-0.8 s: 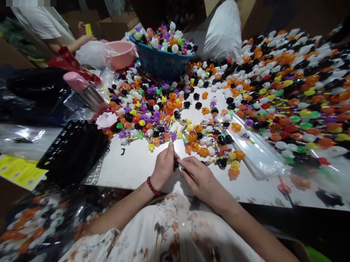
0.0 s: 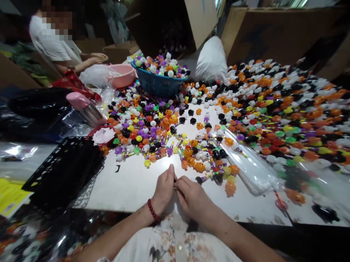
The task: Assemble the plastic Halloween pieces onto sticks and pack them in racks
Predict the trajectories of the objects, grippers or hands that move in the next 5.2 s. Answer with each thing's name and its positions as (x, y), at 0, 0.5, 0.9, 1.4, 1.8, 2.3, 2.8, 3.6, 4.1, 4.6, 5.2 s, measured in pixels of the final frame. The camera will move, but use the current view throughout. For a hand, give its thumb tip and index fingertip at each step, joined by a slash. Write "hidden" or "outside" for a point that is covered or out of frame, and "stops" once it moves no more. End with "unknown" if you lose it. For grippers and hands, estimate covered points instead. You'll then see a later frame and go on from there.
stick with yellow figure: hidden (175, 147) (175, 145) (197, 164) (205, 150) (195, 157) (197, 168) hidden hidden hidden hidden
black plastic Halloween head: hidden hidden hidden hidden hidden (184, 160) (188, 167) hidden hidden hidden hidden
stick with round yellow face: hidden hidden hidden hidden hidden hidden hidden hidden (198, 137) (228, 143) (226, 150)
stick with yellow figure: hidden hidden hidden hidden hidden hidden hidden hidden hidden (223, 138) (212, 140)
orange plastic pumpkin: hidden hidden hidden hidden hidden hidden hidden hidden hidden (201, 122) (195, 132)
left hand: (173, 164)/(176, 180) (171, 157)/(172, 155) (173, 139)/(174, 139) (194, 125)/(196, 122) (192, 127)/(191, 128) (186, 150)/(188, 159) (192, 154)/(191, 165) (181, 140)/(187, 137) (198, 141)/(201, 138) (202, 125)/(203, 119) (199, 126)/(195, 133)
right hand: (180, 189)/(174, 191) (184, 152)/(178, 144) (180, 149)/(177, 148) (197, 170)/(194, 158) (207, 155)/(203, 145) (198, 161)/(192, 152) (199, 170)/(195, 165) (206, 151)/(203, 150) (197, 145)/(200, 129) (220, 141)/(221, 133) (215, 144)/(211, 141)

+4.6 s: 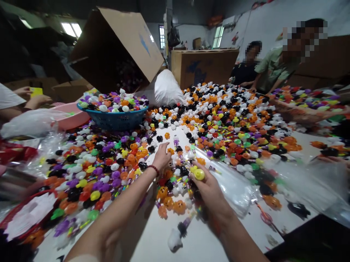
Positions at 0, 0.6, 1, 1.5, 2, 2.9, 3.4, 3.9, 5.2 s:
stick with round yellow face: (199, 174) (198, 188) (189, 210) (189, 220) (180, 215) (174, 206) (171, 200) (175, 213) hidden
stick with yellow figure: (193, 169) (181, 179) (171, 203) (173, 214) hidden hidden hidden hidden hidden
orange plastic pumpkin: (170, 151) (163, 171) (163, 201) (170, 215) (168, 207) hidden hidden hidden hidden
black plastic Halloween head: hidden hidden hidden (151, 154) (151, 154) (156, 151) (158, 201) (166, 217) hidden
black plastic Halloween head: hidden hidden hidden hidden hidden hidden (141, 173) (141, 173) (129, 188)
stick with purple figure: hidden hidden hidden (145, 200) (145, 200) (145, 200) (145, 200) (145, 200) (138, 205)
left hand: (172, 155)/(172, 148) (165, 164)/(165, 170) (163, 186)/(163, 195) (171, 195)/(168, 210) (165, 193)/(162, 208) (161, 154)/(159, 152) (158, 184)/(165, 193) (169, 194)/(169, 209) (129, 183)/(133, 181)
right hand: (191, 174)/(190, 162) (183, 185)/(181, 178) (176, 208)/(175, 212) (175, 220)/(179, 231) (171, 217)/(177, 228) unknown

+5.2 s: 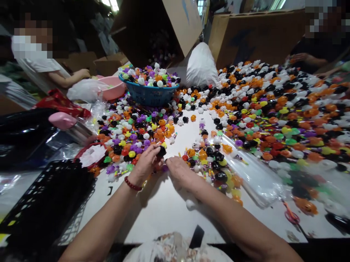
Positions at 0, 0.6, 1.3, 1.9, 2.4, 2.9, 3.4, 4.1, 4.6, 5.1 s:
black plastic Halloween head: (161, 151) (157, 171) (168, 177) (177, 185) hidden hidden hidden hidden hidden hidden
stick with purple figure: (165, 167) (167, 168) (175, 179) (183, 183) hidden hidden hidden hidden hidden hidden
stick with black figure: hidden hidden hidden hidden hidden (167, 164) (193, 160) (190, 170) (191, 176) (195, 171)
orange plastic pumpkin: hidden hidden hidden hidden hidden hidden (174, 141) (179, 169) (186, 178) (188, 170)
left hand: (161, 148)/(163, 148) (156, 161)/(162, 165) (166, 164)/(168, 175) (172, 175)/(176, 186) (157, 162)/(158, 164) (161, 145)/(165, 146) (179, 143)/(178, 140) (184, 170)/(186, 171) (188, 171)/(187, 178) (191, 157)/(186, 167)
right hand: (170, 170)/(166, 168) (173, 171)/(171, 170) (177, 182)/(174, 182) (189, 185)/(183, 186) (174, 171)/(167, 160) (177, 171)/(168, 165) (194, 164)/(191, 153) (195, 174)/(189, 167) (193, 179)/(189, 182) (199, 173)/(198, 173)

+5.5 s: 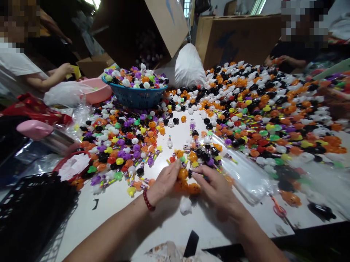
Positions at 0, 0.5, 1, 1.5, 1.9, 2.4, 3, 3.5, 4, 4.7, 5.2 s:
stick with white figure: (170, 143) (176, 145) (183, 162) (186, 162) (185, 174) (188, 180) (182, 186) hidden hidden hidden hidden
orange plastic pumpkin: hidden hidden hidden (168, 156) (176, 171) (181, 180) (178, 185) (200, 160) hidden hidden hidden
stick with orange figure: hidden hidden hidden hidden hidden hidden hidden hidden hidden (179, 129) (176, 139)
black plastic Halloween head: hidden hidden hidden hidden hidden hidden hidden (175, 121) (175, 121) (175, 121) (165, 122)
left hand: (179, 160)/(181, 172) (177, 146)/(175, 146) (171, 131)/(170, 129) (168, 144)/(172, 155) (177, 157)/(176, 167) (179, 163)/(179, 177) (178, 167)/(174, 180) (156, 184)/(158, 186) (142, 183)/(145, 179) (164, 165)/(166, 161) (162, 163)/(163, 159)
right hand: (195, 174)/(192, 176) (196, 160)/(185, 146) (192, 169)/(183, 155) (189, 167)/(184, 156) (189, 177)/(181, 167) (187, 182)/(186, 184) (182, 187)/(186, 197) (201, 166)/(199, 159) (151, 183)/(146, 180) (171, 126)/(173, 129) (163, 128)/(167, 127)

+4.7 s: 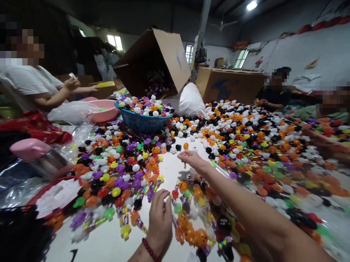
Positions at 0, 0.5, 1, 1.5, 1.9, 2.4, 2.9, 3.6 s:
stick with orange figure: (185, 158) (183, 169) (180, 183) (177, 200) (181, 194) (176, 194) (174, 201) (173, 209)
black plastic Halloween head: (178, 147) (168, 148) (168, 165) (169, 195) (168, 199) (166, 200) (169, 205) (168, 208)
left hand: (169, 201)/(171, 196) (166, 198)/(167, 192) (166, 193)/(159, 179) (164, 192)/(167, 183) (164, 192)/(171, 194) (161, 190)/(167, 195) (165, 191)/(167, 202) (159, 193)/(166, 204)
right hand: (177, 155)/(179, 158) (167, 155)/(170, 154) (168, 191)/(163, 184) (169, 206)/(167, 185) (174, 195)/(176, 190) (176, 199)/(172, 190) (178, 205)/(174, 199) (172, 211)/(173, 212)

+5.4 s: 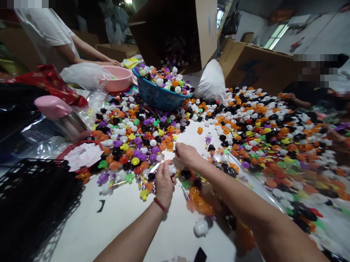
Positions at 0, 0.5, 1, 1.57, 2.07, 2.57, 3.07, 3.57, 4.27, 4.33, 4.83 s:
white plastic ghost: hidden (171, 170) (174, 172) (192, 168) hidden hidden hidden hidden hidden hidden hidden
stick with round orange figure: hidden hidden hidden hidden (166, 154) (172, 158) (197, 162) (197, 165) (197, 171) (198, 170) (196, 175)
right hand: (176, 154)/(175, 152) (178, 166)/(183, 165) (180, 173)/(181, 175) (194, 164)/(195, 166) (170, 158)/(167, 154) (170, 156)/(170, 158) (199, 152)/(195, 159) (197, 161)/(196, 163) (192, 174)/(191, 170) (194, 173)/(192, 171) (190, 177)/(194, 178)

